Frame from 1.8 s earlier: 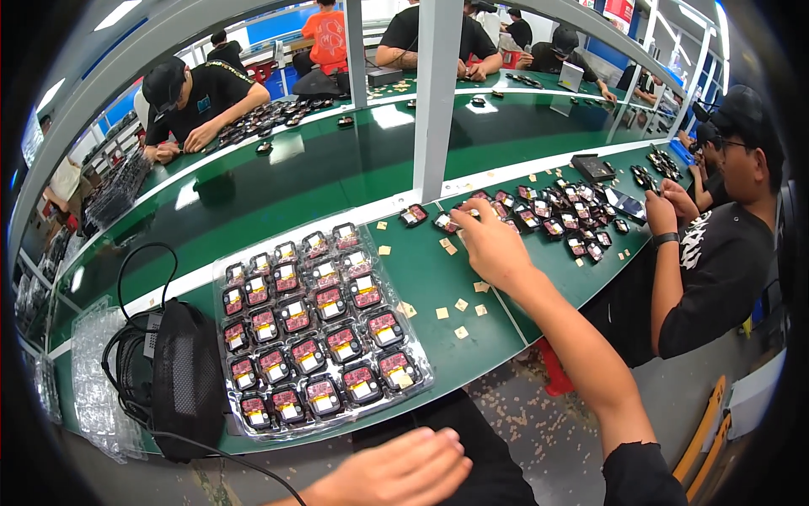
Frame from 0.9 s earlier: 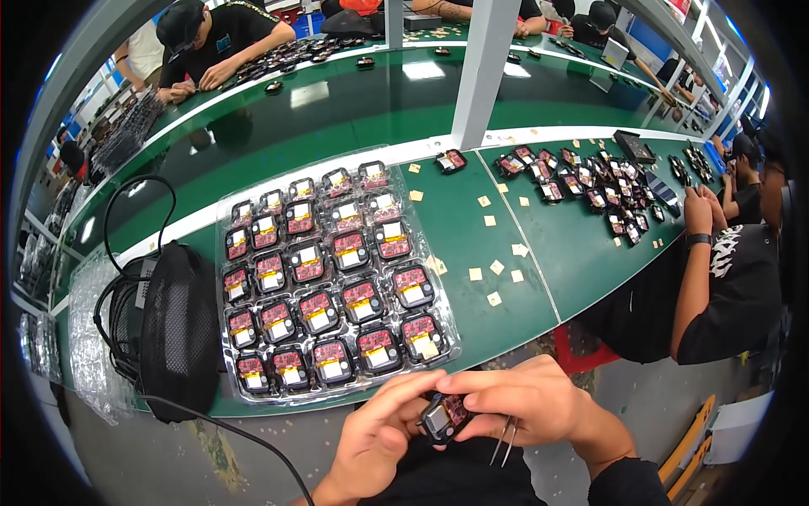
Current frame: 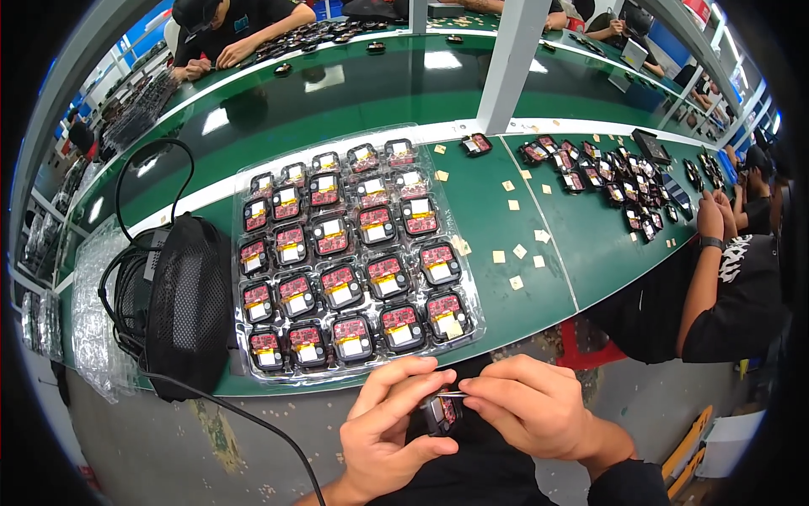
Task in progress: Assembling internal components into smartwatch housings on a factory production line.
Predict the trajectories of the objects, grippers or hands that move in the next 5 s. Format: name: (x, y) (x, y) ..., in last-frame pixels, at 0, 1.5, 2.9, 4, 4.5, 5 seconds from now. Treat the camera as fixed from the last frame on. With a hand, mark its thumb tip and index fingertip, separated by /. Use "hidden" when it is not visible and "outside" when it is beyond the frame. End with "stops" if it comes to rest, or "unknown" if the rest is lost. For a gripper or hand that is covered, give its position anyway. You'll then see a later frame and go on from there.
black smartwatch housing with red circuit board: (441, 412) (443, 403) (401, 383) hidden (372, 180) (372, 180)
black smartwatch housing with red circuit board: (475, 144) (475, 144) (475, 144) (509, 246) (476, 418) (459, 395)
metal tweezers: (460, 395) (462, 386) hidden hidden (531, 444) (494, 391)
left hand: (460, 451)/(437, 371) (444, 430)/(433, 364) (406, 422)/(384, 339) (418, 232)/(417, 195) (442, 403)/(482, 375) (459, 432)/(444, 363)
right hand: (468, 404)/(469, 382) (478, 388)/(476, 378) (502, 292)/(506, 270) (505, 275)/(520, 256) (494, 412)/(506, 405) (492, 396)/(483, 359)

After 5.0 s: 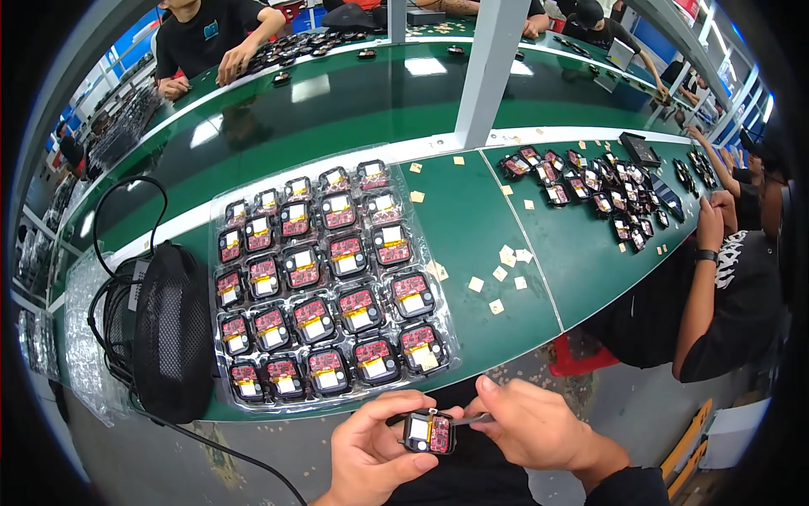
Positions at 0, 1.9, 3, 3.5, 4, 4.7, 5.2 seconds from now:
black smartwatch housing with red circuit board: (430, 433) (435, 428) (377, 188) (378, 194) stops
black smartwatch housing with red circuit board: (518, 164) (518, 164) (505, 225) (517, 255) (473, 417) (442, 417) (431, 421)
metal tweezers: (473, 419) (454, 414) hidden hidden (524, 410) (458, 395) (452, 399)
left hand: (435, 464)/(420, 394) (450, 455)/(424, 396) (373, 180)/(377, 164) (411, 215)/(416, 171) (471, 442)/(448, 375) (451, 444)/(427, 382) (444, 445)/(425, 385)
right hand: (473, 422)/(459, 390) (464, 418)/(465, 404) (493, 253)/(510, 237) (505, 278)/(525, 259) (471, 445)/(499, 395) (477, 400)/(468, 385) (471, 403)/(464, 389)

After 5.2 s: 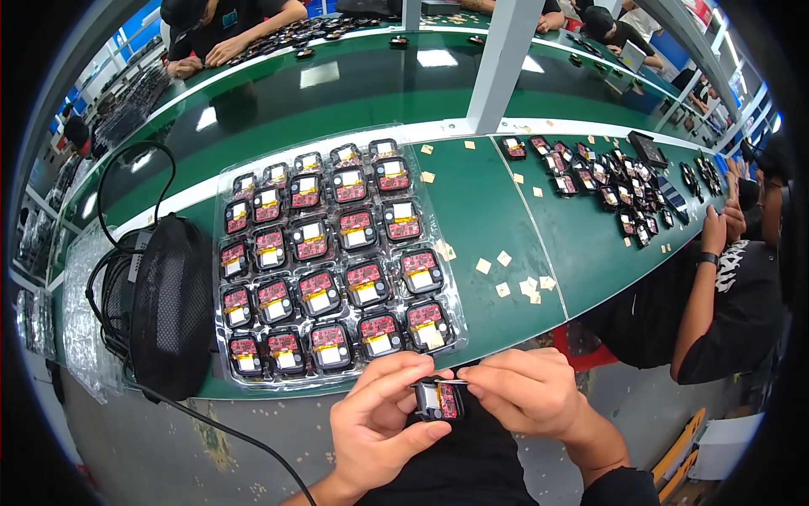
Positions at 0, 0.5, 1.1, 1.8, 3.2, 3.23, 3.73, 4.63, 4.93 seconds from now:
black smartwatch housing with red circuit board: (439, 398) (432, 398) (419, 411) (236, 172) (239, 179) stops
black smartwatch housing with red circuit board: (513, 147) (513, 147) (513, 147) (522, 165) (429, 410) (426, 407) (431, 398) (433, 406) (435, 400)
metal tweezers: (456, 381) (456, 381) (496, 270) (517, 186) (479, 409) (472, 402) (458, 383) stops
left hand: (448, 428)/(431, 364) (443, 427)/(426, 362) (428, 445)/(400, 368) (240, 173)/(241, 147) (433, 442)/(414, 370) (429, 443)/(412, 369) (430, 433)/(412, 367) (427, 438)/(419, 371) (434, 428)/(413, 368)
right hand: (475, 387)/(469, 370) (473, 385)/(466, 371) (494, 330)/(489, 311) (512, 194)/(524, 176) (445, 442)/(469, 373) (447, 434)/(470, 371) (470, 385)/(477, 376) (463, 389)/(473, 377) (463, 389)/(472, 377)

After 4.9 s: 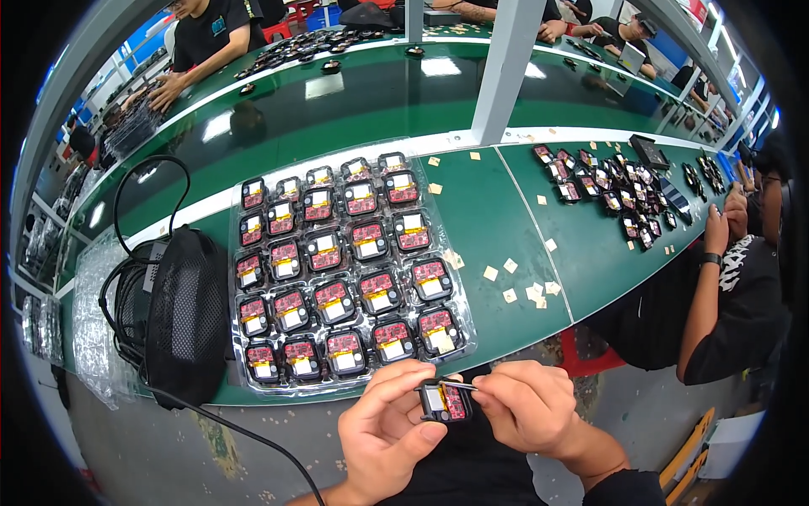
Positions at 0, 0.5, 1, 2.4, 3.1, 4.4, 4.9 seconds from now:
black smartwatch housing with red circuit board: (445, 400) (365, 371) (279, 178) stops
black smartwatch housing with red circuit board: (568, 191) (568, 191) (553, 244) (479, 423) (454, 395) (455, 402) (451, 402)
metal tweezers: (465, 386) (565, 238) hidden (523, 469) (471, 384) stops
left hand: (444, 427)/(424, 371) (345, 401)/(339, 327) (270, 172)/(266, 151) (457, 450)/(485, 403) (454, 433)/(427, 363) (464, 432)/(435, 372) (465, 435)/(435, 375)
right hand: (472, 391)/(480, 378) (556, 245)/(574, 222) (542, 251)/(559, 240) (496, 437)/(479, 426) (493, 385)/(488, 371) (483, 393)/(487, 377) (478, 393)/(483, 382)

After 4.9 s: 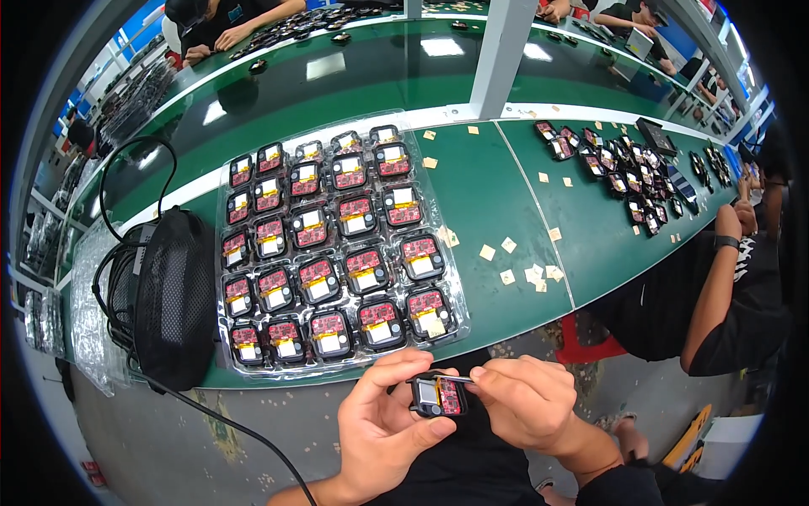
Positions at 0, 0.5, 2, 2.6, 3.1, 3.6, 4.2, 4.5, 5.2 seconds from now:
black smartwatch housing with red circuit board: (439, 393) (445, 397) (302, 149) stops
black smartwatch housing with red circuit board: (561, 148) (561, 148) (572, 234) (468, 395) (412, 429) (420, 414) (391, 413) (399, 409) (412, 412)
metal tweezers: (464, 378) (469, 380) hidden (508, 436) (485, 466) (474, 375) (448, 381) (438, 394) (440, 395)
left hand: (455, 427)/(425, 361) (461, 432)/(432, 364) (299, 149)/(303, 134) (440, 424)/(465, 334) (388, 458)/(434, 370) (449, 454)/(416, 396) (412, 461)/(385, 386) (421, 457)/(383, 375) (428, 445)/(399, 382)
right hand: (472, 382)/(476, 370) (472, 386)/(481, 372) (555, 238)/(570, 228) (455, 421)/(481, 374) (445, 437)/(435, 396) (438, 414)/(426, 380) (435, 405)/(424, 357) (456, 396)/(450, 383) (450, 398)/(451, 384)

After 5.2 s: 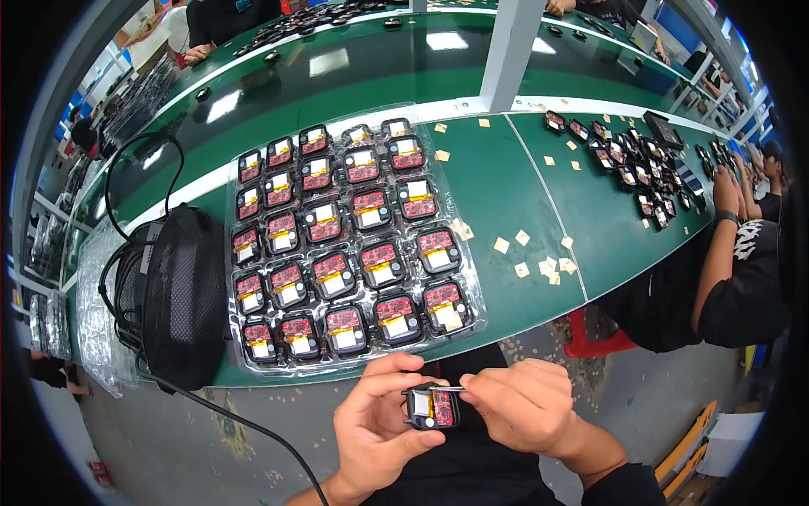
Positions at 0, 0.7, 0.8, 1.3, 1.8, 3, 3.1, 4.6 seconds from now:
black smartwatch housing with red circuit board: (432, 406) (441, 403) (442, 403) (439, 402) (444, 398) (451, 396) (452, 395) (356, 131)
metal tweezers: (456, 388) (461, 386) (463, 387) (461, 385) (464, 383) (470, 381) (471, 382) (547, 184)
right hand: (466, 391)/(468, 378) (471, 390)/(475, 377) (472, 389)/(475, 376) (474, 386)/(476, 373) (471, 388)/(475, 372) (482, 382)/(485, 369) (482, 382)/(485, 370) (546, 190)/(547, 176)

